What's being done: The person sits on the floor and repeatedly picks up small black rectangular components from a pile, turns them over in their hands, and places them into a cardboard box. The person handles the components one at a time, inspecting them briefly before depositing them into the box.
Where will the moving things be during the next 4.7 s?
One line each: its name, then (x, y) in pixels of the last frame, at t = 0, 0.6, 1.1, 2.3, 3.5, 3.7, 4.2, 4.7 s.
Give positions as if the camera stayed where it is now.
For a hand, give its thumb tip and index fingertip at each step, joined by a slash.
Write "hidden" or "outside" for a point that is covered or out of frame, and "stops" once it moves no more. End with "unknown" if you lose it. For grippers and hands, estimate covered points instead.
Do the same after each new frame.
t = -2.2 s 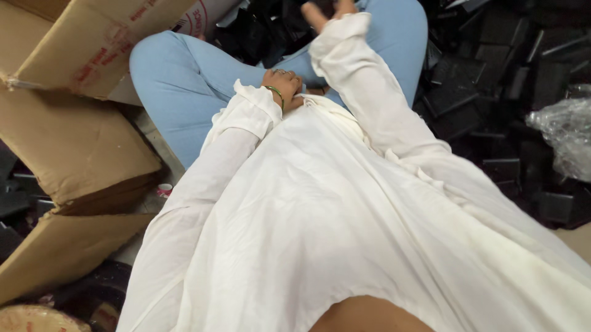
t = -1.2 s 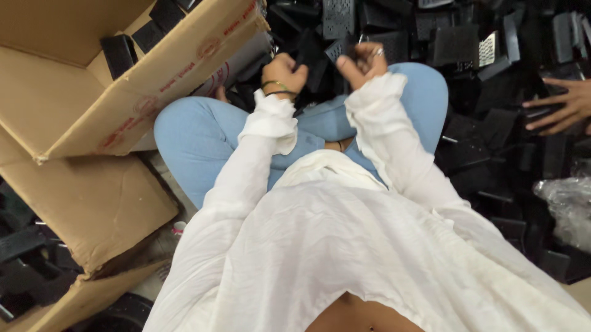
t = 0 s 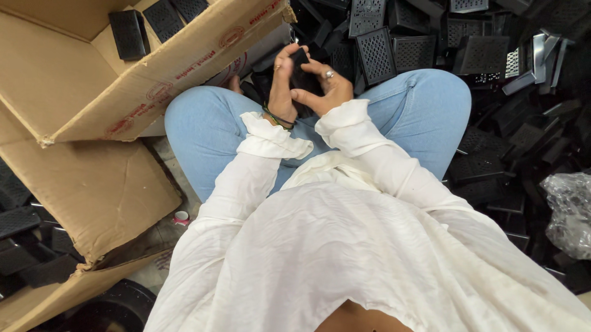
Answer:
black perforated plastic case half: (306, 79) (297, 69) hidden hidden hidden hidden hidden hidden
black perforated plastic case half: (376, 55) (376, 55) (371, 44) (294, 76) (300, 86) (295, 76) (294, 79) hidden
black rectangular plastic case half: hidden hidden hidden (348, 55) (310, 89) (303, 83) (299, 79) hidden
shiny perforated plastic case half: (367, 16) (367, 16) (367, 16) (367, 16) (367, 16) (367, 16) (367, 16) outside
left hand: (285, 64)/(296, 48) (299, 59)/(293, 46) outside (256, 46)/(283, 28) (282, 70)/(300, 51) (293, 61)/(296, 43) (290, 58)/(283, 51) unknown
right hand: (294, 93)/(302, 66) (318, 82)/(314, 70) (361, 64)/(379, 35) (344, 71)/(359, 43) (305, 107)/(309, 78) (303, 96)/(306, 67) (319, 96)/(316, 79) (347, 24)/outside

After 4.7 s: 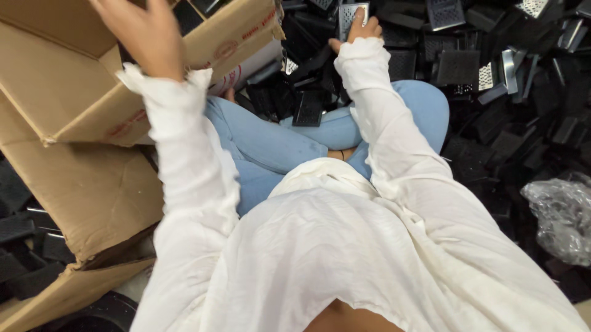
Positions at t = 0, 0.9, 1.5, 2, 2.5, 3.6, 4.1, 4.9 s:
shiny perforated plastic case half: (353, 20) (282, 83) (269, 85) (273, 87) (281, 89) (243, 23) hidden hidden
black rectangular plastic case half: hidden hidden (337, 80) (327, 67) (292, 92) (250, 26) hidden hidden
right hand: (334, 43)/(365, 8) (302, 40)/(312, 14) (354, 91)/(351, 76) (318, 93)/(328, 71) (287, 111)/(294, 88) (326, 61)/(329, 43) (363, 42)/(358, 25) (333, 98)/(338, 74)

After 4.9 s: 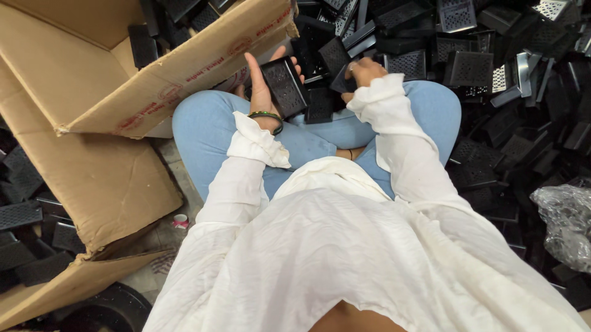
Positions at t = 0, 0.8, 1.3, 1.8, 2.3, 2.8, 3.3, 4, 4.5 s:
black perforated plastic case half: (345, 78) (301, 86) (296, 86) hidden hidden hidden hidden hidden hidden
black rectangular plastic case half: (284, 87) (294, 77) (292, 84) hidden hidden hidden hidden hidden hidden
shiny perforated plastic case half: hidden hidden hidden hidden (311, 35) (293, 76) (284, 76) (298, 87) (297, 84)
black perforated plastic case half: hidden hidden hidden hidden (378, 70) (366, 65) (305, 88) stops
left hand: (246, 56)/(284, 46) (296, 71)/(296, 53) (292, 69)/(286, 63) outside (310, 41)/(293, 41) (289, 77)/(293, 70) (280, 74)/(281, 57) (274, 69)/(293, 59) (274, 73)/(291, 69)
right hand: (343, 98)/(349, 74) (298, 101)/(302, 78) (317, 97)/(313, 90) (326, 67)/(339, 50) (372, 78)/(385, 60) (355, 78)/(373, 61) (295, 101)/(304, 81) (296, 96)/(304, 75) (295, 98)/(300, 81)

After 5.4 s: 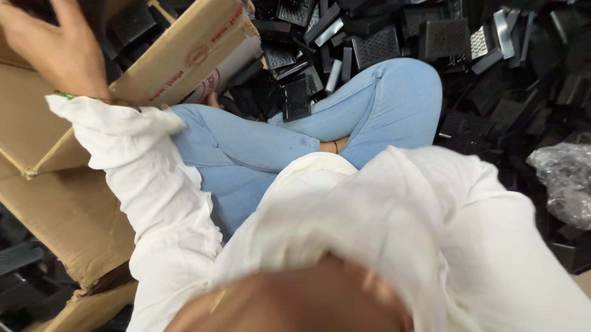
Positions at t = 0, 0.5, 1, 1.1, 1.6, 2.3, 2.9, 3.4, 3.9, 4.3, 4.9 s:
black rectangular plastic case half: hidden hidden hidden outside (255, 81) (265, 90) (262, 91) (270, 81) (267, 81) (270, 86) (263, 78)
black perforated plastic case half: hidden hidden hidden hidden hidden hidden (288, 48) (279, 68) (273, 84) (277, 89) (268, 80)
shiny perforated plastic case half: hidden hidden hidden hidden hidden outside (303, 1) stops
left hand: outside (243, 60)/(234, 48) (269, 67)/(266, 63) (274, 67)/(270, 61) (248, 61)/(243, 45) (266, 62)/(262, 57) (260, 61)/(262, 57) (257, 61)/(267, 66) (240, 63)/(258, 57) (263, 69)/(255, 60) (261, 64)/(261, 53)

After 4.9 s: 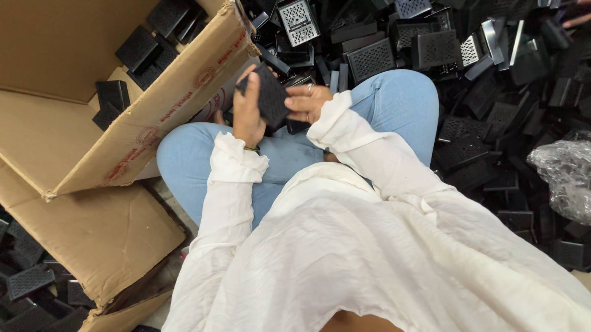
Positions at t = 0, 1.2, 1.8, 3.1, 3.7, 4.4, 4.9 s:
shiny perforated plastic case half: (298, 22) (298, 22) (298, 22) (298, 22) (298, 22) (298, 30) (277, 95)
black rectangular plastic case half: hidden (249, 99) (285, 109) (263, 97) (230, 65) hidden hidden
black perforated plastic case half: hidden (304, 73) (295, 99) (269, 96) (236, 66) hidden hidden
left hand: (260, 82)/(260, 71) (258, 93)/(233, 70) (288, 86)/(278, 76) (260, 82)/(258, 62) (237, 73)/(214, 70) (262, 74)/(272, 74) (270, 86)/(271, 73)
right hand: (290, 99)/(286, 90) (299, 77)/(296, 71) (294, 85)/(296, 76) (283, 102)/(278, 85) (297, 100)/(292, 90) (301, 67)/(301, 54) unknown

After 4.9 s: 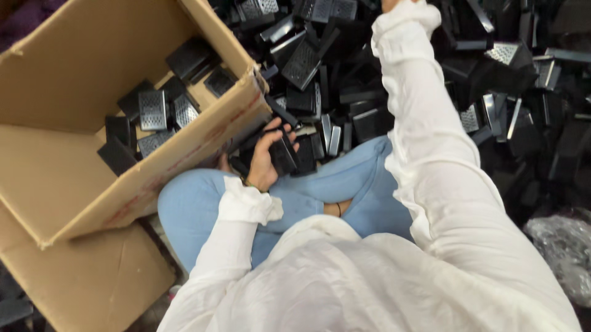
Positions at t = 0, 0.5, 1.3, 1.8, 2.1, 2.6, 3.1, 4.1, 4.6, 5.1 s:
shiny perforated plastic case half: (283, 150) (282, 153) (279, 149) (277, 156) (287, 159) (289, 152) (288, 158) (292, 154) (291, 154) (296, 144)
black perforated plastic case half: hidden hidden (366, 94) (370, 99) (329, 123) (302, 144) (303, 149) (302, 149) (298, 150) (299, 140)
left hand: (276, 135)/(278, 120) (283, 144)/(284, 127) (273, 127)/(273, 115) (274, 127)/(275, 119) (289, 128)/(293, 122) (292, 138)/(296, 122) (293, 148)/(296, 122) (289, 152)/(292, 122) (279, 148)/(286, 121) (292, 149)/(294, 138)

